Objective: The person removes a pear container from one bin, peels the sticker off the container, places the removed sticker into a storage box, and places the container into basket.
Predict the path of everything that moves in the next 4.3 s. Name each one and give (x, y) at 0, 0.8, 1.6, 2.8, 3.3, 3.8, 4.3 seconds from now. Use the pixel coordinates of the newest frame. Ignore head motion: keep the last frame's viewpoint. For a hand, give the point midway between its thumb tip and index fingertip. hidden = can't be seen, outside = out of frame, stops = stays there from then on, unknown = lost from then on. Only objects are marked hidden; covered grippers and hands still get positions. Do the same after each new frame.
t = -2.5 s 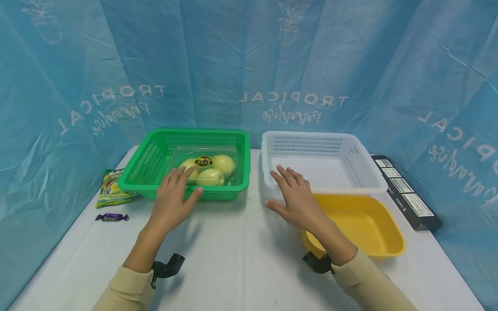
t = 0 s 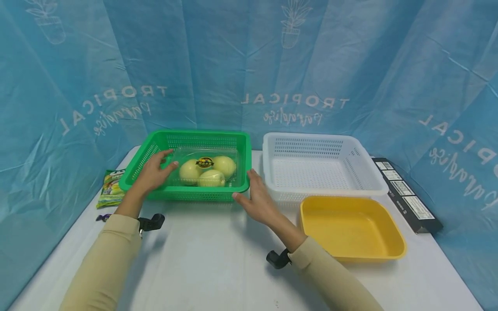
black and yellow fruit sticker: (205, 162) (205, 162) (205, 163) (205, 161) (205, 159) (208, 157) (211, 155)
left hand: (171, 155) (175, 157) (178, 158) (177, 156) (175, 152) (176, 149) (178, 144)

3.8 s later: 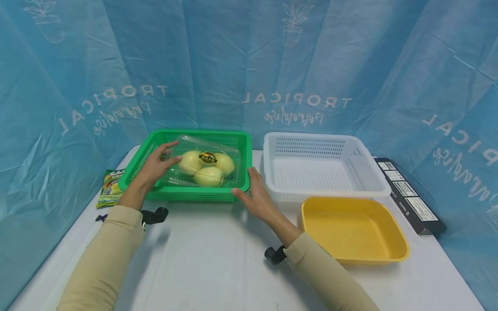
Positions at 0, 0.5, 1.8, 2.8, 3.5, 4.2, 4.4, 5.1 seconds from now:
clear plastic container of pears: (205, 163) (206, 161) (205, 159) (182, 145) (180, 159) (189, 184) (191, 192) (197, 224)
black and yellow fruit sticker: (208, 157) (211, 155) (209, 153) (183, 135) (179, 146) (188, 173) (190, 180) (196, 212)
left hand: (176, 149) (178, 144) (175, 140) (135, 132) (123, 145) (130, 175) (131, 184) (138, 212)

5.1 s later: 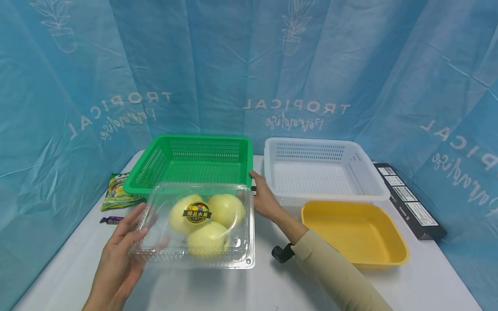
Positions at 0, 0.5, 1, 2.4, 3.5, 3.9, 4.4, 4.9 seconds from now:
clear plastic container of pears: (198, 225) (202, 240) (207, 249) (222, 257) (233, 259) stops
black and yellow fruit sticker: (197, 213) (202, 228) (207, 238) (223, 246) (234, 248) stops
left hand: (141, 212) (149, 226) (157, 234) (180, 245) (194, 244) stops

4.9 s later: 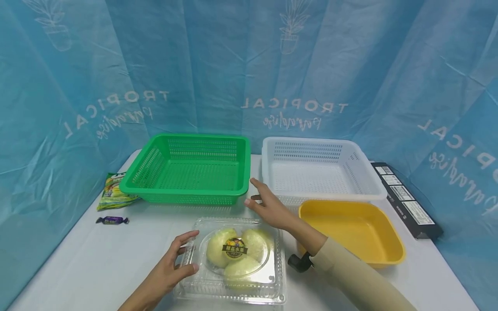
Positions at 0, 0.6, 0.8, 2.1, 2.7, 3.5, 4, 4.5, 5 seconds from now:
right hand: (243, 188) (244, 196) (244, 200) (227, 238) (227, 245) (228, 248) stops

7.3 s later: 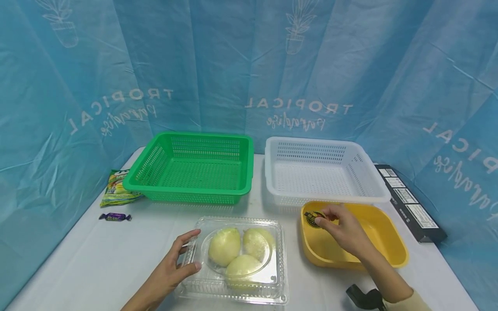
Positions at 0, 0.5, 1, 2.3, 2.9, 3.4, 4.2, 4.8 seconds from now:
black and yellow fruit sticker: (315, 219) (329, 223) (337, 229) (336, 234) stops
right hand: (311, 220) (325, 222) (332, 228) (332, 232) (332, 227) (339, 218) (364, 196) (367, 184)

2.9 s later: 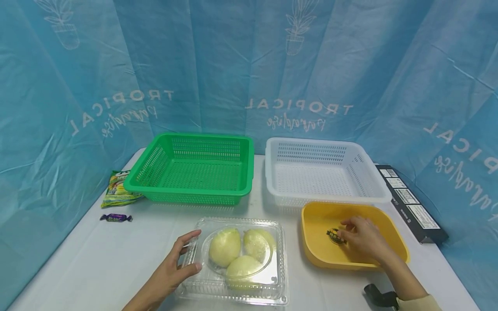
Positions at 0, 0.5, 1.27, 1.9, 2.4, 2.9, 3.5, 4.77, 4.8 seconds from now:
clear plastic container of pears: (237, 260) (237, 259) (237, 260) (237, 260) (237, 260) (237, 260) (237, 258) (236, 229) (236, 226)
right hand: (332, 228) (340, 218) (364, 196) (368, 185) (364, 183) stops

